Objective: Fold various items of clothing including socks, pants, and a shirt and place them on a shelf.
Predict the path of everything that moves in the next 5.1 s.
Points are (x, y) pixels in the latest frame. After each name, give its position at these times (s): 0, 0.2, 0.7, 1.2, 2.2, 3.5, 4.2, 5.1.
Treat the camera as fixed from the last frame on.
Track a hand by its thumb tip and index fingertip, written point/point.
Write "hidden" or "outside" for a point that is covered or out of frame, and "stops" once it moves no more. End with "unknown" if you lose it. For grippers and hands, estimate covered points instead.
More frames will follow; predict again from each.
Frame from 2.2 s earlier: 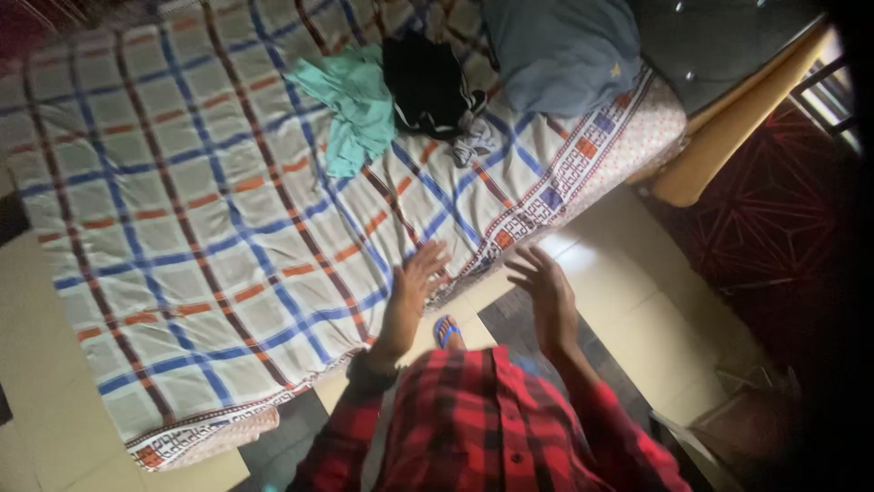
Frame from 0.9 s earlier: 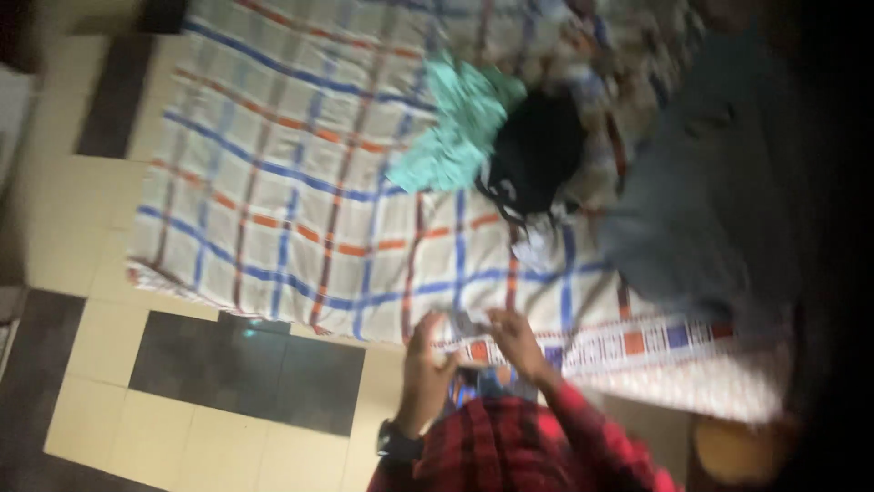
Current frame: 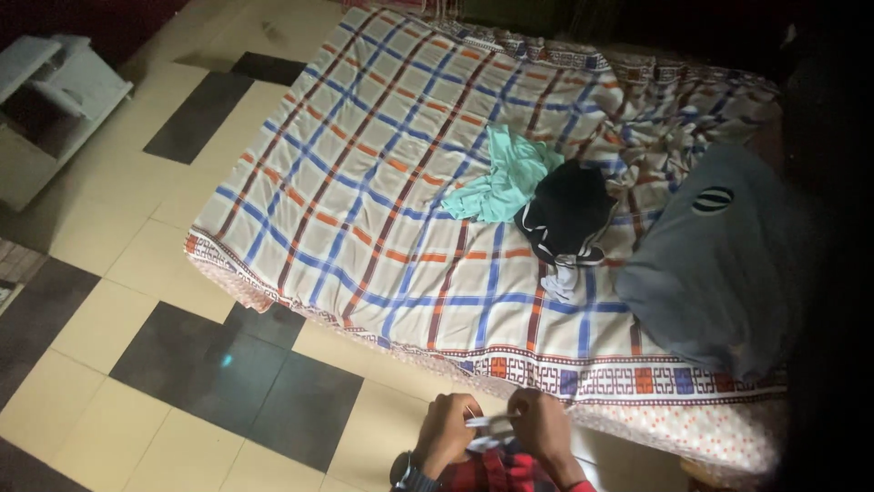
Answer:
white sock with dark stripes: (492, 426) (493, 432) (505, 441) (521, 350) (514, 371) (505, 346) (505, 286) (494, 300)
white sock with dark stripes: (560, 283) (560, 283) (560, 283) (560, 283) (560, 283) (560, 283) (560, 283) (506, 326)
left hand: (472, 424)/(476, 416) (484, 428)/(476, 420) (499, 431)/(492, 420) (480, 306)/(479, 301) (477, 369)/(489, 364) (474, 335)/(490, 345) (491, 338)/(494, 337) (478, 300)/(491, 300)
right hand: (516, 413)/(512, 406) (528, 417)/(527, 409) (524, 424)/(529, 409) (536, 321)/(532, 303) (512, 388)/(501, 359) (496, 369)/(495, 363) (537, 297)/(540, 284) (520, 329)/(510, 323)

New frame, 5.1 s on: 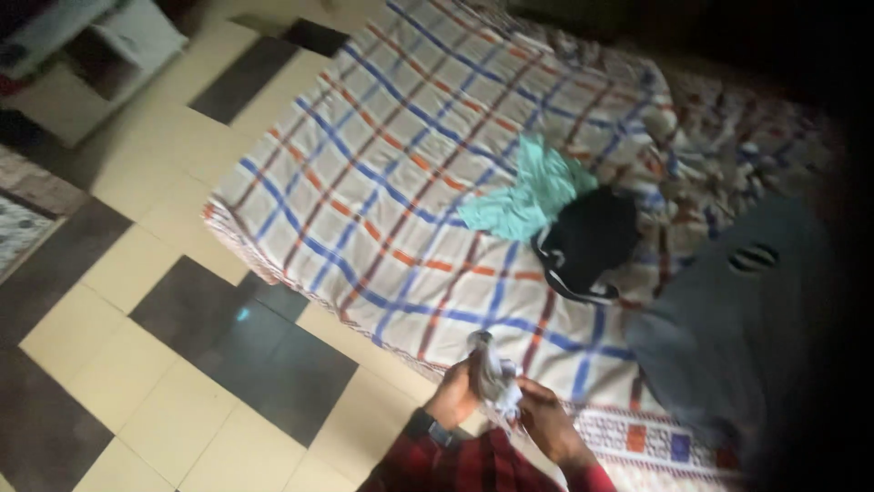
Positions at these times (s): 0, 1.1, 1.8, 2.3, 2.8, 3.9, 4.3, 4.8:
white sock with dark stripes: (486, 379) (460, 365) (403, 363) (421, 353) (466, 318) (484, 331) (483, 330) (487, 336)
white sock with dark stripes: (501, 384) (492, 364) (498, 344) outside (553, 431) (501, 319) (494, 333) (502, 350)
left hand: (477, 351)/(491, 353) (470, 369)/(474, 349) (401, 343)/(401, 337) (416, 338)/(420, 329) (459, 315)/(456, 289) (485, 322)/(483, 292) (476, 352)/(471, 309) (480, 353)/(477, 310)
right hand: (515, 392)/(506, 381) (515, 372)/(480, 377) (582, 357)/(573, 357) (689, 309)/(669, 293) (531, 378)/(531, 380) (526, 275)/(530, 274) (514, 356)/(504, 343) (499, 359)/(496, 350)

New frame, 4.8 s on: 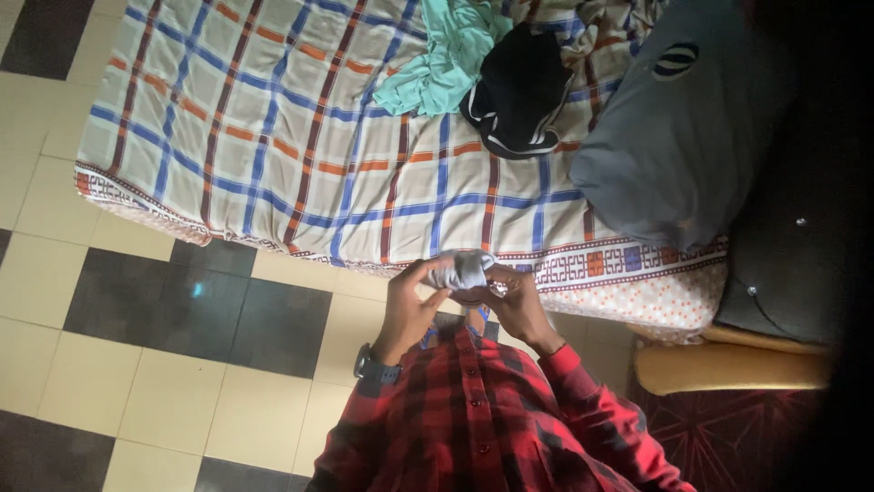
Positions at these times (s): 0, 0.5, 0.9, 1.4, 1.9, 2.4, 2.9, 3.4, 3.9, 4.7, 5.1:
white sock with dark stripes: (455, 272) (461, 288) (434, 252) (383, 309) (277, 423) outside outside outside outside outside outside
white sock with dark stripes: (470, 271) (474, 283) (445, 241) (387, 295) (275, 407) outside outside outside outside outside outside
left hand: (451, 291)/(438, 248) (451, 291)/(445, 272) (429, 249)/(422, 236) (392, 313)/(406, 310) (263, 434)/(261, 428) outside outside outside outside outside outside
right hand: (472, 291)/(467, 282) (460, 305)/(460, 249) (460, 272)/(444, 255) (412, 311)/(405, 312) (298, 407)/(293, 409) outside outside outside outside outside outside

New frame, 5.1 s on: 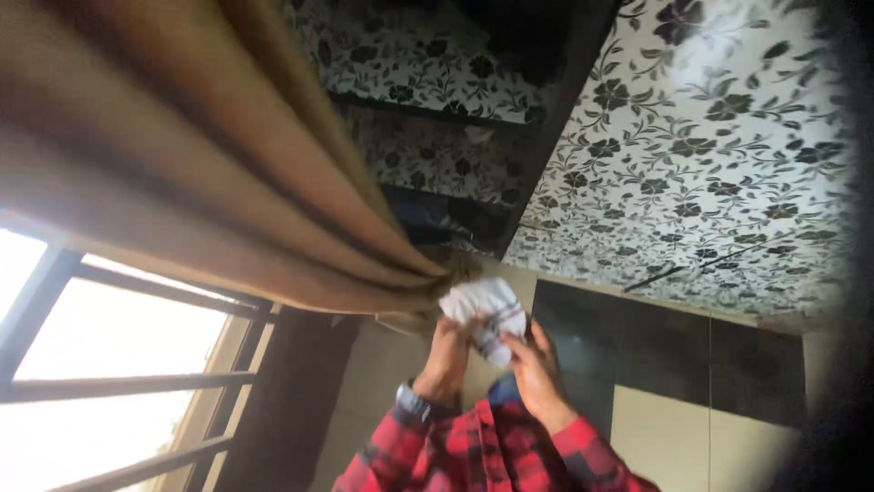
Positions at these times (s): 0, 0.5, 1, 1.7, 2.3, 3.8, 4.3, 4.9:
white sock with dark stripes: (481, 314) (488, 183) hidden hidden hidden hidden hidden hidden
white sock with dark stripes: (496, 313) (501, 185) hidden hidden hidden hidden hidden hidden
left hand: (480, 315)/(485, 304) (490, 186)/(482, 170) (492, 160)/(490, 159) (469, 174)/(478, 164) (492, 213)/(516, 191) outside unknown
right hand: (504, 335)/(508, 313) (508, 201)/(508, 185) (519, 162)/(511, 162) (512, 185)/(512, 172) (562, 249)/(575, 220) unknown

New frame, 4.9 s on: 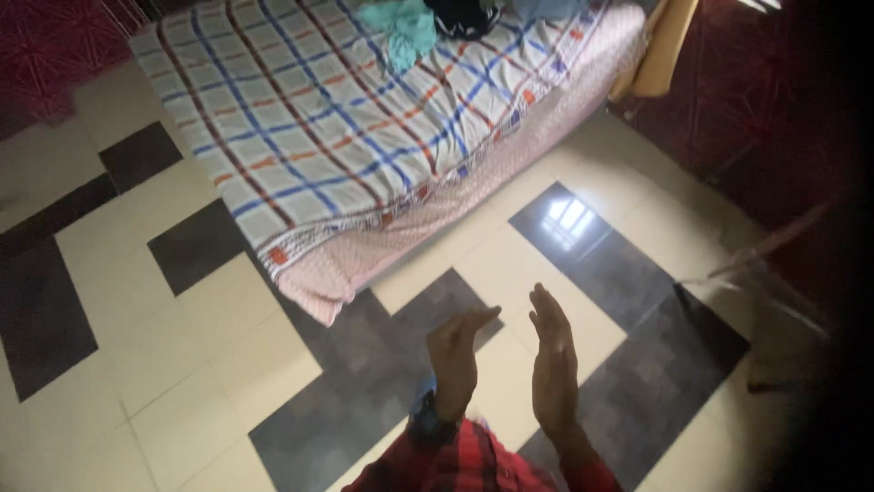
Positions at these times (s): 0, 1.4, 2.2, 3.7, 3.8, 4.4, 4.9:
black shorts with white trim: (462, 16) (462, 16) (462, 16) outside outside (501, 17) (513, 20)
left hand: (475, 314)/(489, 310) outside/(547, 0) outside outside outside (556, 70)/(559, 73) (543, 88)/(538, 86)
right hand: (559, 339)/(544, 289) outside outside (498, 6)/outside (517, 3)/(511, 2) outside outside

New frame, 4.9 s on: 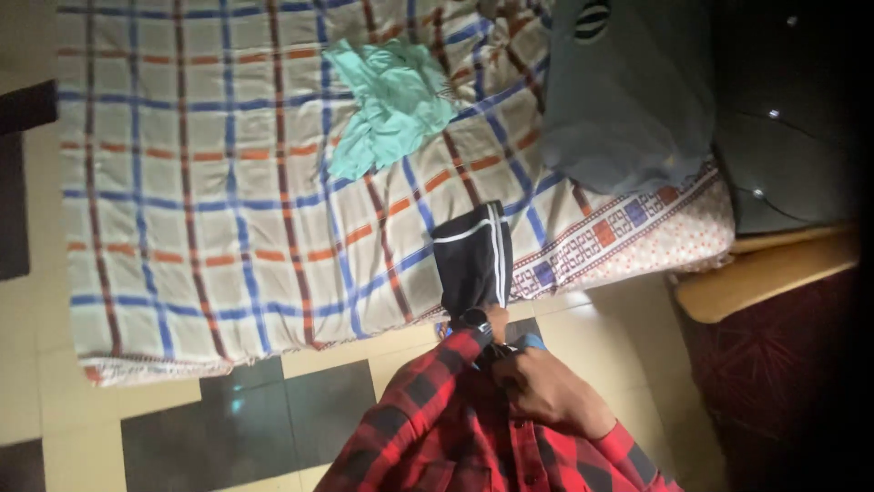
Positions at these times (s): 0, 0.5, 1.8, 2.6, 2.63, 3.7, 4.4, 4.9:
black shorts with white trim: (474, 268) (409, 346) outside outside outside outside outside outside
left hand: (500, 334)/(499, 322) (365, 356)/(358, 339) outside outside outside outside (334, 460)/(373, 426) outside
right hand: (512, 392)/(507, 387) (491, 474)/(486, 464) outside outside outside outside (497, 455)/(456, 480) outside/(462, 475)

